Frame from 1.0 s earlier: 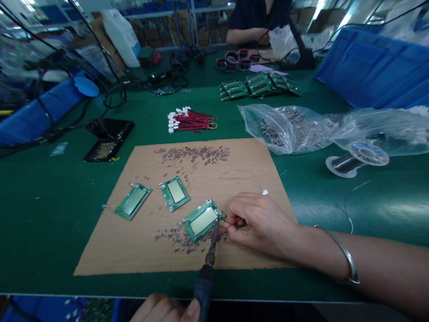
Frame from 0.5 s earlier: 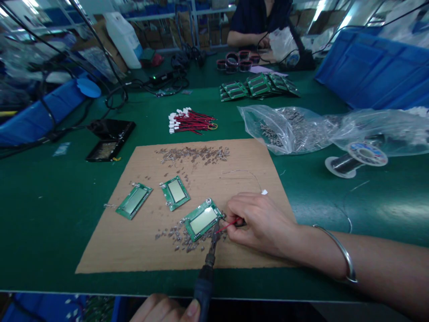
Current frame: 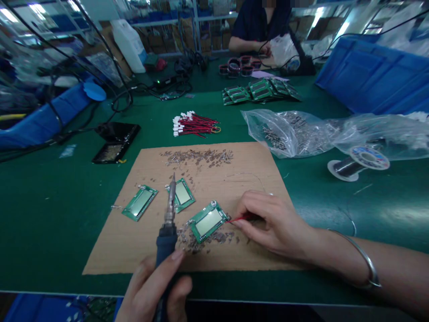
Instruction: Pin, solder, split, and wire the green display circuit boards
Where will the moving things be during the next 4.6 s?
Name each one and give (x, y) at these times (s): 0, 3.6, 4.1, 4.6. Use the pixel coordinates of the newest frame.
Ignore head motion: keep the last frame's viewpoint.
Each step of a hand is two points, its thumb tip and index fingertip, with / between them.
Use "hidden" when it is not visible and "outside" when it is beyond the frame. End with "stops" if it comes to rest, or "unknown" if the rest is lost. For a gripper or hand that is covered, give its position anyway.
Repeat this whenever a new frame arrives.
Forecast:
green display circuit board: (208, 222) (205, 229) (205, 228) (226, 208)
red and black wire with white connector: (241, 217) (232, 221) (233, 220) (251, 193)
right hand: (237, 221)/(240, 225) (231, 222)/(235, 226) (232, 222)/(235, 228) (247, 191)/(252, 193)

